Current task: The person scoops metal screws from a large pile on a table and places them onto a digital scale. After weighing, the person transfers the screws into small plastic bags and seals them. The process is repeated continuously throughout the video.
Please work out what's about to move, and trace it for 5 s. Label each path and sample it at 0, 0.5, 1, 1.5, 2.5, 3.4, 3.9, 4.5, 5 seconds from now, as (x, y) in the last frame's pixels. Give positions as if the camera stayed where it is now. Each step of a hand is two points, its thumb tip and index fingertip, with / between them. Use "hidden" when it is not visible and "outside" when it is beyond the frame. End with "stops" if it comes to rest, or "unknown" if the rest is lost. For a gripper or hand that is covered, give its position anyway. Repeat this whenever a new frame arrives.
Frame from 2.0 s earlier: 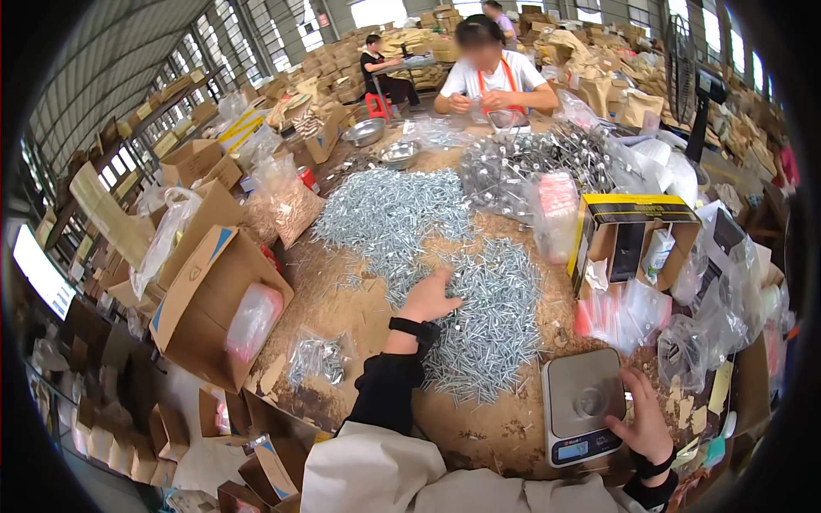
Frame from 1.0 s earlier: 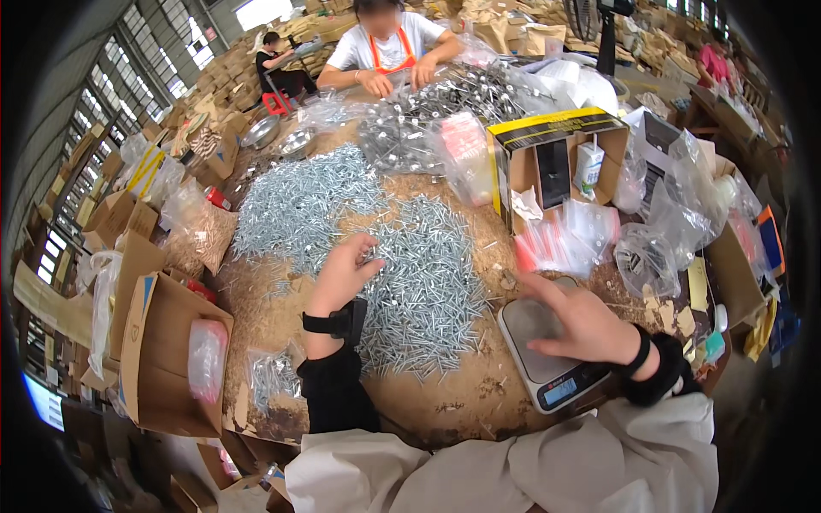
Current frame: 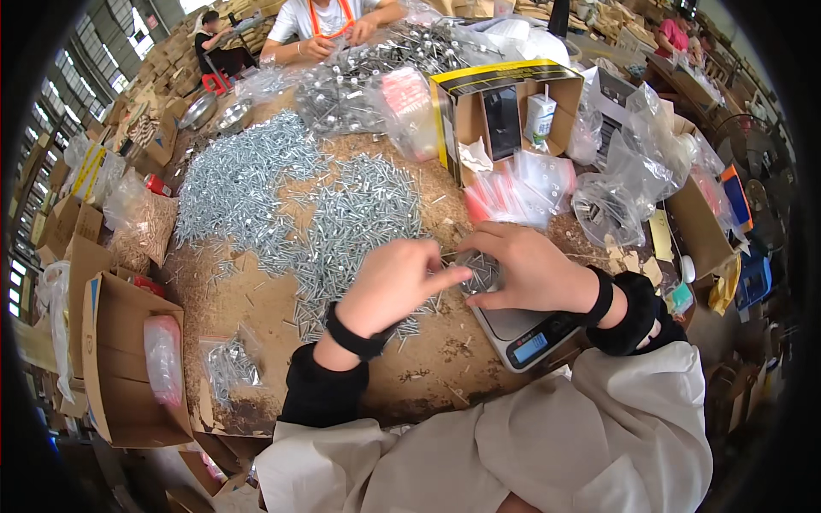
small clear plastic cup: (478, 272) (514, 291) stops
handful of silver screws: (476, 274) (511, 291) stops
left hand: (460, 273)/(430, 271) (502, 287)/(480, 295) (372, 247)/(364, 273) (312, 255)/(311, 275) (501, 272)/(488, 272) (434, 255)/(424, 235) (500, 259)/(491, 254) (360, 277)/(350, 278) (388, 291)/(380, 288)
right hand: (476, 301)/(471, 255) (506, 314)/(511, 270) (594, 225)/(588, 204) (579, 218)/(584, 209) (578, 222)/(584, 214) (580, 219)/(584, 218) (579, 220)/(580, 216) (590, 272)/(592, 265) (589, 316)/(600, 277)

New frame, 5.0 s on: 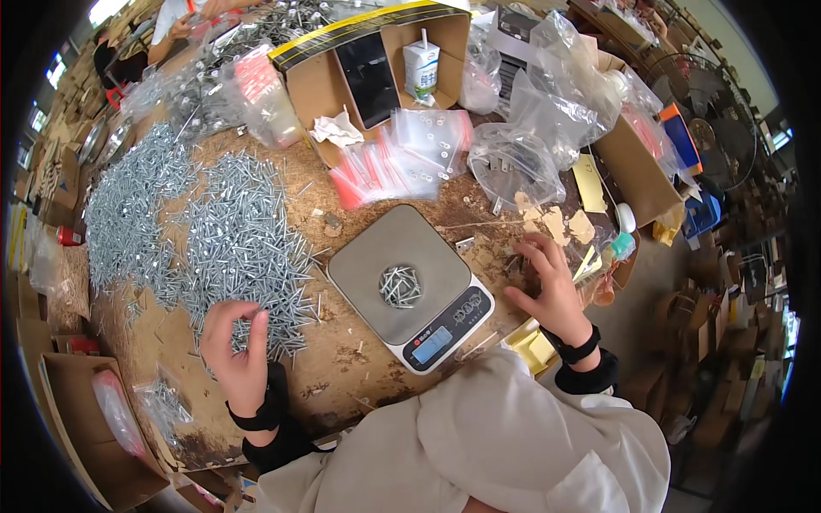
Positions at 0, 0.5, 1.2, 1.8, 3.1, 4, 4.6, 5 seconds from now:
small clear zip bag: hidden hidden hidden hidden hidden (452, 157) (383, 324) (396, 359)
small metal bracket: (514, 264) (523, 288) (503, 325) hidden (405, 281) (405, 281) hidden hidden
left hand: (261, 313)/(251, 312) (266, 312)/(259, 310) (272, 313)/(267, 309) (248, 309)/(242, 307) (197, 326)/(184, 321) (245, 325)/(238, 327) (379, 325)/(367, 313) (388, 349)/(366, 345)
right hand: (510, 291)/(518, 246) (516, 311)/(519, 279) (498, 338)/(499, 304) (471, 340)/(496, 333) (540, 205)/(537, 198) (451, 147)/(447, 141) (404, 331)/(375, 324) (386, 356)/(359, 346)

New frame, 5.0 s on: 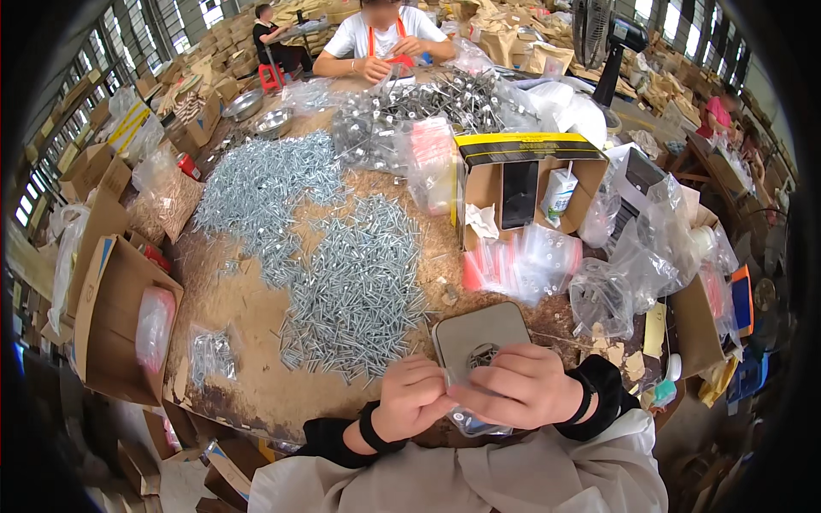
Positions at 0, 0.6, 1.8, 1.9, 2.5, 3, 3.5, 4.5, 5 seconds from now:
small clear plastic cup: (485, 358) (485, 358) (485, 358) (485, 358) (503, 372) (500, 392) (516, 353) (510, 358) (510, 358)
handful of silver screws: (485, 358) (485, 358) (485, 358) (485, 358) (502, 373) (483, 392) (474, 382) hidden hidden
small clear zip bag: (470, 408) (474, 408) (455, 380) (451, 372) (468, 377) (478, 392) (475, 380) (486, 420) (479, 424)
left hand: (464, 400)/(448, 392) (453, 384)/(437, 393) (467, 377)/(467, 360) (463, 367)/(461, 354) (482, 392)/(481, 362) (505, 413)/(512, 364) (491, 390)/(491, 347) (485, 420)/(483, 418) (444, 413)/(439, 414)
right hand: (466, 402)/(455, 387) (494, 410)/(472, 399) (491, 416)/(479, 386) (503, 391)/(500, 342) (506, 396)/(509, 334) (486, 410)/(492, 348) (514, 372)/(525, 331) (493, 419)/(500, 421) (523, 429)/(527, 422)

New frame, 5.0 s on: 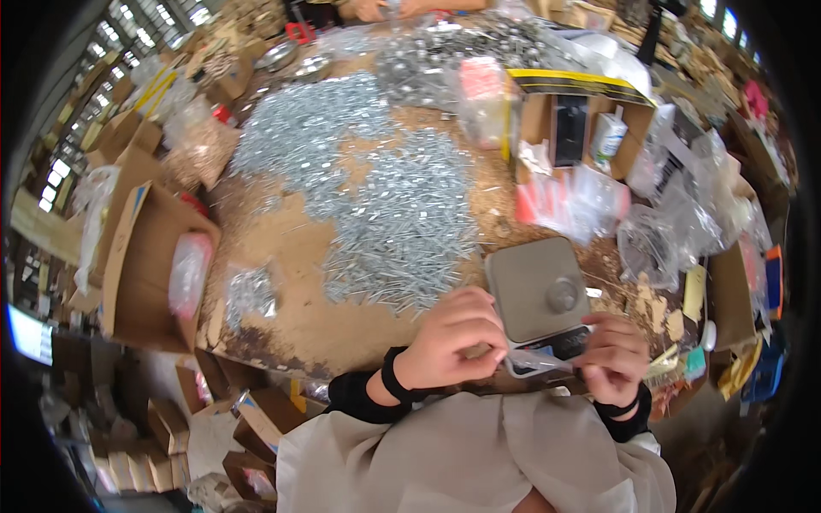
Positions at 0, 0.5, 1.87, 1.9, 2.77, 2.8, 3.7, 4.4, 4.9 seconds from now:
small clear plastic cup: (563, 295) (563, 295) (567, 294) (567, 295) (567, 288) (566, 287) (467, 260) (540, 289) (537, 288)
small clear zip bag: (536, 359) (260, 282) stops
handful of silver screws: hidden hidden hidden hidden (412, 226) (414, 225) (462, 261) (537, 286) (536, 286)
left hand: (500, 345)/(496, 345) (262, 272)/(260, 268) (421, 246)/(425, 231) (420, 246)/(425, 232) (416, 229)/(416, 223) (417, 229)/(417, 222) (449, 258)/(458, 241) (420, 264)/(415, 239) (413, 245)/(404, 236)
right hand: (579, 368)/(582, 361) (599, 322)/(600, 322) (561, 334)/(572, 273) (561, 333)/(573, 273) (567, 318)/(563, 262) (567, 318)/(561, 260) (451, 291)/(445, 237) (537, 319)/(542, 253) (623, 326)/(635, 297)

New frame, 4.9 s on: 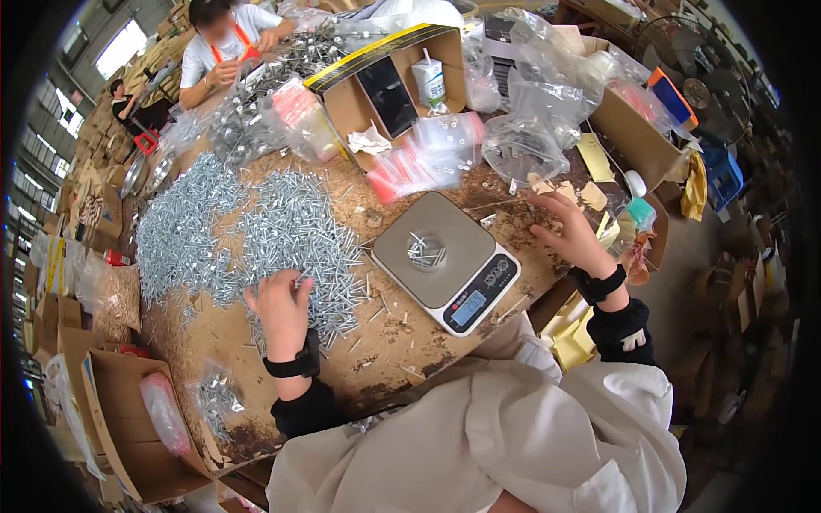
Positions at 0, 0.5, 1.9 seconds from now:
left hand: (309, 283)/(298, 280) (261, 278)/(259, 278) (327, 275)/(322, 270)
right hand: (537, 229)/(532, 199) (506, 235)/(492, 190) (551, 273)/(554, 258)

